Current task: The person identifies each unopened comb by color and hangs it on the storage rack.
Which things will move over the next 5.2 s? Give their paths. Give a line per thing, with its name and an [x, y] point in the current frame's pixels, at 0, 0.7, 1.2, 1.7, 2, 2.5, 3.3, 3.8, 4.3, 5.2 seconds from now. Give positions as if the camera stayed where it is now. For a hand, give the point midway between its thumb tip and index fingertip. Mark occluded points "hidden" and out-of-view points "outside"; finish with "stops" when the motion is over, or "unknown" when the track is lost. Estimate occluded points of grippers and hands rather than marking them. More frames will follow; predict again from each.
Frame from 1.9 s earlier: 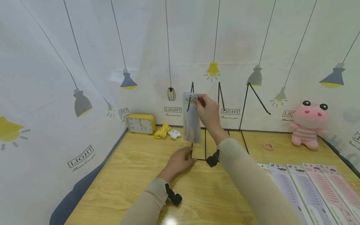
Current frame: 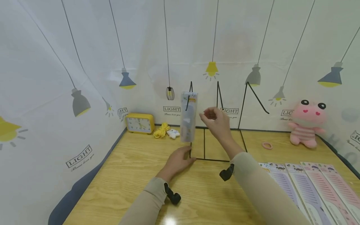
packaged blue comb: [265, 168] [265, 168] [265, 168] [265, 168] [265, 168] [270, 196] [270, 193] [270, 191] [269, 180] [233, 152]
right hand: [202, 114] [214, 125] [248, 149] [258, 164] [258, 166] [260, 165] [264, 156] [265, 155] [269, 143] [226, 125]

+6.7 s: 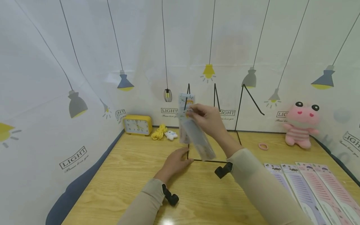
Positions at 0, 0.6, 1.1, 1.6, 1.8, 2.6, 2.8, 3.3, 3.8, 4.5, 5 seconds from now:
packaged blue comb: [197, 136] [196, 135] [194, 132] [191, 127] [191, 126] [185, 120] stops
right hand: [187, 112] [187, 111] [187, 109] [188, 106] [188, 104] [189, 100] [189, 101] [192, 102] [195, 107] [201, 118] [214, 124]

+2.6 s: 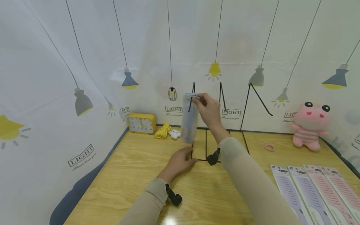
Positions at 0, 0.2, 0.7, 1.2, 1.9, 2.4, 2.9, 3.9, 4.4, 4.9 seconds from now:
right hand: [194, 99] [194, 100] [197, 101] [200, 106] [206, 118] [219, 124] [246, 136] [274, 167] stops

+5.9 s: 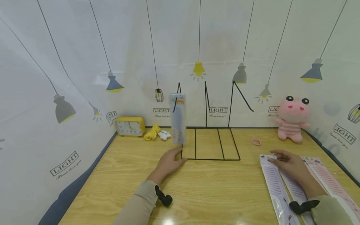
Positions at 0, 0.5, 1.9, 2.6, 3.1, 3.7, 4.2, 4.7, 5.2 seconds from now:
packaged purple comb: [276, 189] [276, 187] [260, 166] [236, 148] [221, 136] [212, 134] [210, 127] [208, 119] [204, 117]
right hand: [266, 152] [269, 153] [254, 130] [230, 119] [218, 111] [213, 110] [212, 105] [210, 98] [210, 97]

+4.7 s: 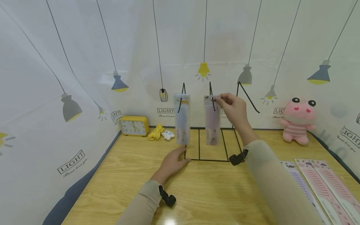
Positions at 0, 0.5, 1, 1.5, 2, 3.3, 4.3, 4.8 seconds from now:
right hand: [215, 99] [215, 98] [215, 97] [221, 100] [228, 110] [278, 158] stops

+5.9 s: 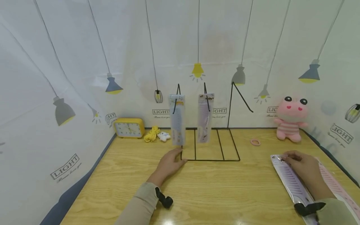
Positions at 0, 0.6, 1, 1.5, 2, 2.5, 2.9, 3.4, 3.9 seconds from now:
packaged purple comb: [292, 186] [278, 175] [254, 166] [229, 148] [210, 140] [209, 139] [208, 137] [206, 131] [204, 124]
right hand: [277, 152] [267, 134] [253, 127] [234, 119] [216, 114] [213, 112] [212, 110] [210, 106] [210, 101]

